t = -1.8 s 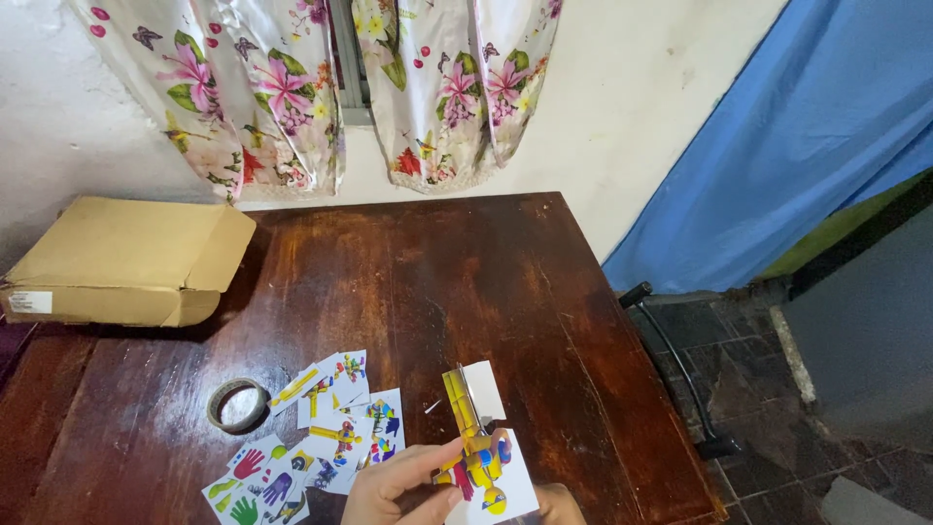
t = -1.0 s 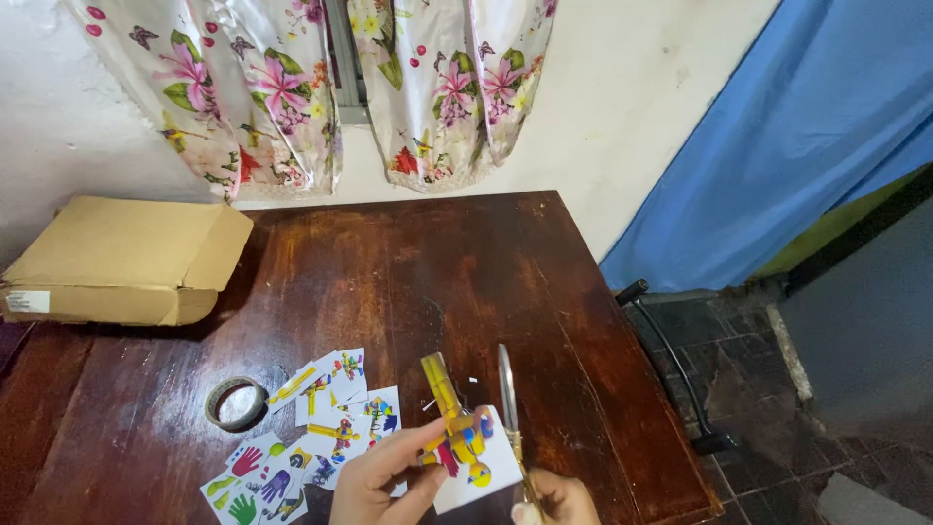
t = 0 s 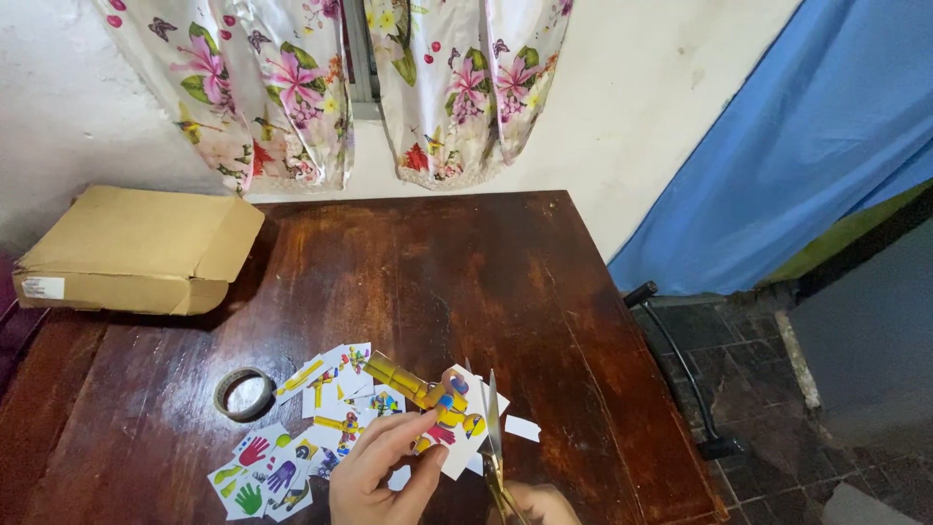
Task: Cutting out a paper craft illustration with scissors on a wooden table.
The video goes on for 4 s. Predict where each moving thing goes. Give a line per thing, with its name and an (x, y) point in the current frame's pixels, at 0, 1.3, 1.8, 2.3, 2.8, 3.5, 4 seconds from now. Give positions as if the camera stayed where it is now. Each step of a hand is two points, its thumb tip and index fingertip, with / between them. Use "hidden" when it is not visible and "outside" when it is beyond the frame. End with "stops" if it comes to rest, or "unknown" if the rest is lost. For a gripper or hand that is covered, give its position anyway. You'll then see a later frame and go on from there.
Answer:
gold-handled scissors: (494, 461) (495, 463) (491, 463) (489, 469) (489, 474) (485, 480) (497, 471)
paper illustration of a yellow figure: (450, 410) (458, 412) (462, 413) (469, 412) (475, 418) (477, 427) (479, 430)
left hand: (438, 454)/(432, 415) (431, 454)/(424, 411) (424, 436)/(421, 420) (425, 438)/(421, 405) (430, 438)/(426, 411) (430, 442)/(433, 419) (445, 466)/(450, 434)
right hand: (494, 516)/(505, 523) (498, 521)/outside outside outside outside outside outside

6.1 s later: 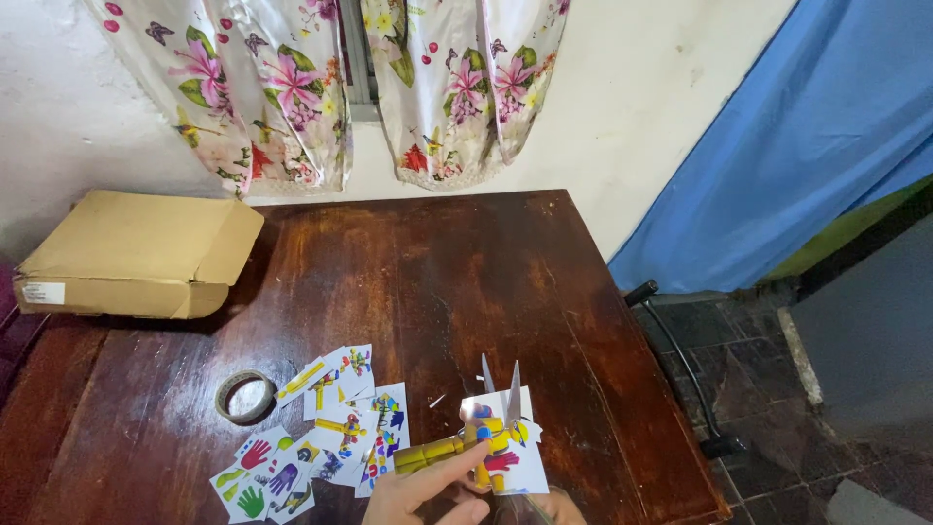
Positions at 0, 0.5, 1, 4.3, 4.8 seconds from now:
left hand: (478, 506)/(479, 451) (454, 476)/(459, 441) (464, 484)/(471, 447) (465, 481)/(472, 446) (462, 475)/(459, 441)

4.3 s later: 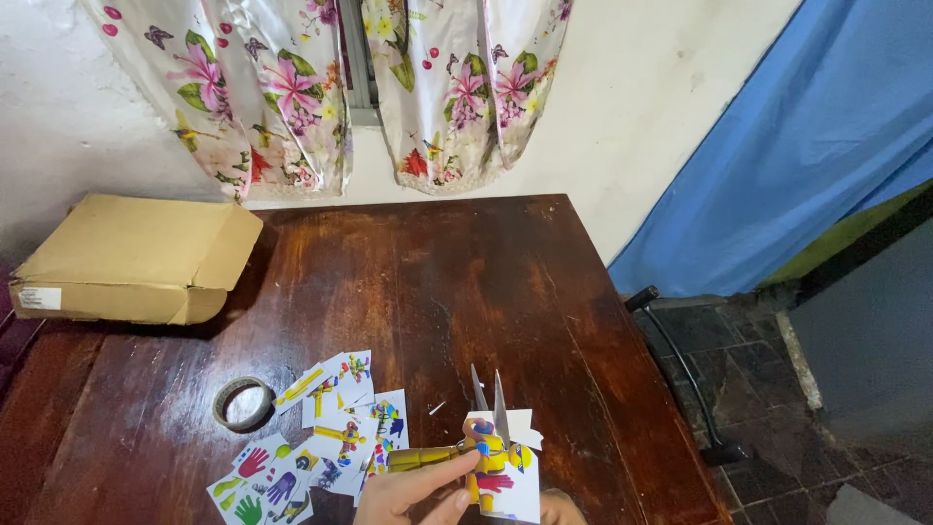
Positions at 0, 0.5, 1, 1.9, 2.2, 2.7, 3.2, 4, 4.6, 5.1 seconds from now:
gold-handled scissors: hidden hidden (505, 461) (498, 476) (509, 479) (508, 464) (501, 482) (497, 487) (514, 484) (544, 440)
paper illustration of a yellow figure: (490, 458) (475, 462) (478, 470) (464, 468) (477, 477) (480, 479) (458, 477) (453, 477) (469, 445) (477, 413)
left hand: (463, 493)/(470, 457) (460, 488)/(457, 453) (458, 488)/(461, 461) (435, 480)/(453, 444) (451, 495)/(467, 455) (459, 501)/(470, 460) (443, 487)/(454, 453) (436, 480)/(450, 449) (453, 444)/(467, 423) (459, 432)/(471, 404)

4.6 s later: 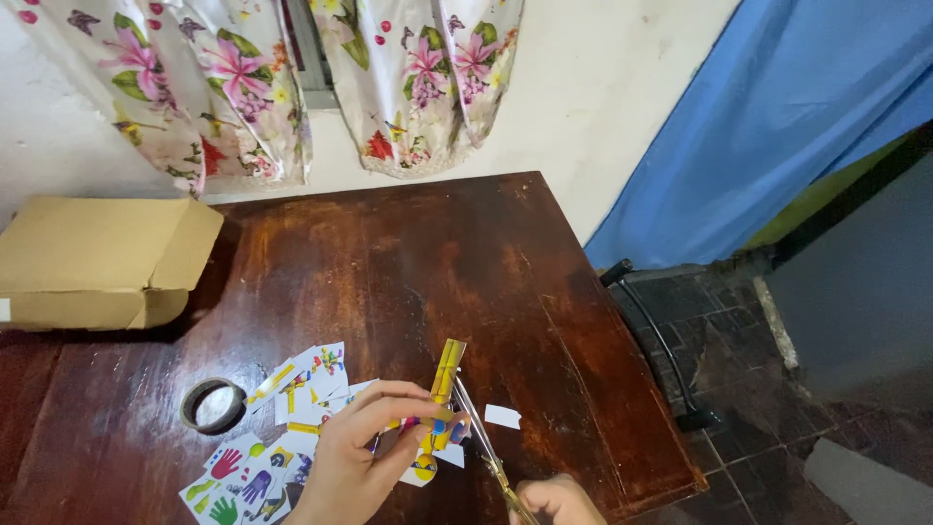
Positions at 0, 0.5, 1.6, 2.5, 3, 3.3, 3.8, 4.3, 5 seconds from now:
gold-handled scissors: (493, 464) (520, 419) (502, 354) (526, 342) (491, 433) (489, 433) (485, 448) (475, 468) (472, 465)
paper illustration of a yellow figure: (436, 433) (447, 399) (429, 428) (433, 386) (434, 361) (443, 372) (443, 380) (453, 393) (472, 387)
left hand: (421, 433)/(433, 411) (430, 419)/(441, 390) (409, 444)/(416, 428) (412, 424)/(407, 405) (419, 396)/(414, 378) (430, 408)/(424, 388) (422, 416)/(417, 398) (419, 417)/(417, 406) (409, 433)/(401, 416)
right hand: (511, 524)/outside (508, 485)/(513, 476) (501, 433)/(520, 420) (478, 406)/(497, 398) (499, 466)/(494, 483) (507, 501)/(487, 490) (509, 518)/(506, 523) outside outside

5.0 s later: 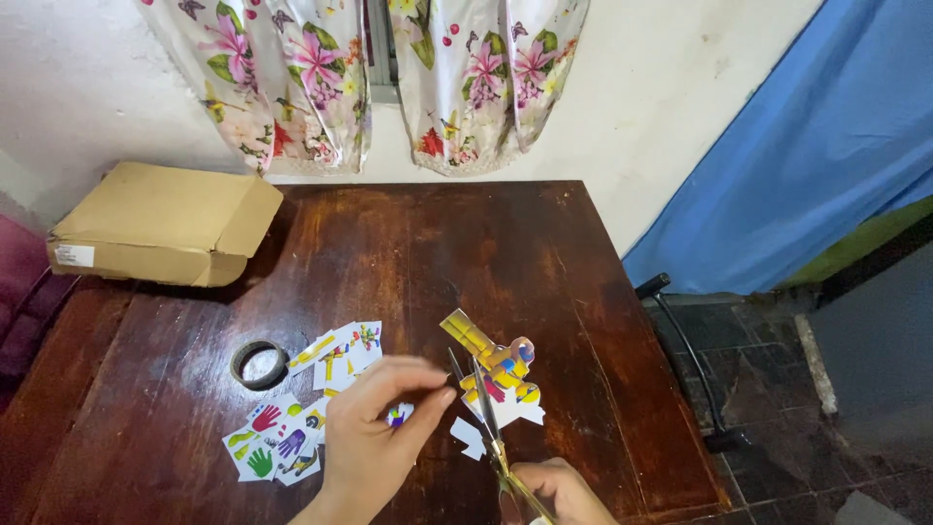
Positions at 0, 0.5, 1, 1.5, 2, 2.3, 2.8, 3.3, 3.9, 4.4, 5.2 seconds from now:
gold-handled scissors: (497, 448) (488, 453) (484, 456) (483, 456) (485, 451) (489, 452) (491, 452) (483, 458) (470, 456) (473, 452) (480, 454)
paper illustration of a yellow figure: (503, 375) (507, 394) (509, 395) (498, 387) (496, 380) (497, 380) (500, 379) (508, 414) (490, 394) (491, 389) (485, 381)
left hand: (447, 400)/(442, 384) (458, 410)/(451, 403) (456, 409)/(439, 404) (452, 409)/(447, 412) (455, 412)/(455, 416) (459, 419)/(458, 420) (459, 419)/(461, 419) (452, 419)/(451, 425) (439, 418)/(439, 423) (447, 419)/(447, 426) (455, 425)/(451, 432)
right hand: (501, 517)/(525, 515) (495, 514)/(524, 517) (494, 523)/outside (490, 517)/(521, 520) (493, 511)/(520, 513) (490, 515)/(512, 516) (489, 517)/(507, 517) (490, 518)/(515, 519) (478, 518)/(510, 518) stops

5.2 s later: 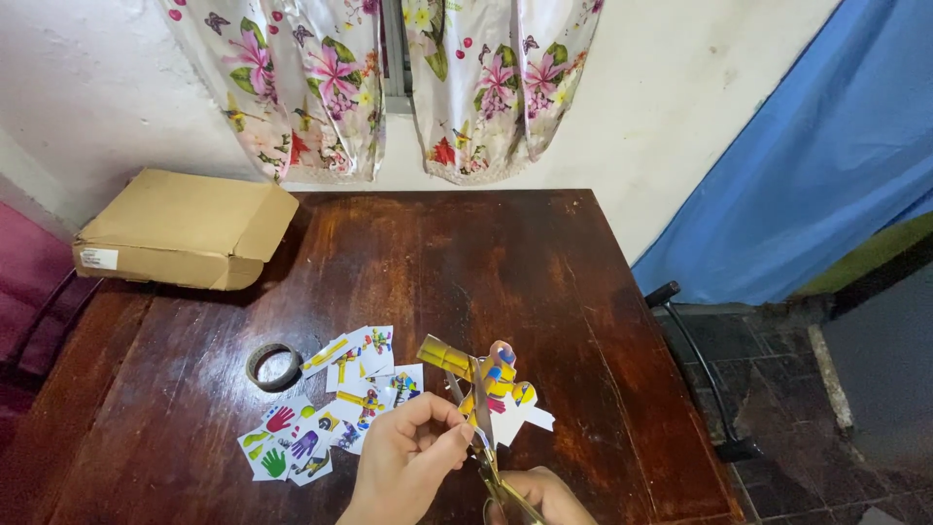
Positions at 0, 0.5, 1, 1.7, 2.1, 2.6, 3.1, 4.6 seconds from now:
paper illustration of a yellow figure: (494, 385) (466, 387) (463, 392) (460, 391) (453, 397) (471, 411) (470, 415) (475, 428)
left hand: (464, 429)/(460, 435) (455, 421)/(454, 422) (456, 421)/(451, 420) (454, 422)/(451, 423) (393, 422)/(391, 367) (446, 449)/(454, 416) (443, 452)/(457, 414) (464, 464)/(465, 442)
right hand: (489, 518)/(513, 520) (490, 514)/(515, 520) (497, 516)/(517, 518) (497, 509)/(520, 515) (496, 508)/(519, 516) (502, 510)/(514, 513) (505, 512)/(526, 523) (509, 506)/(514, 509)

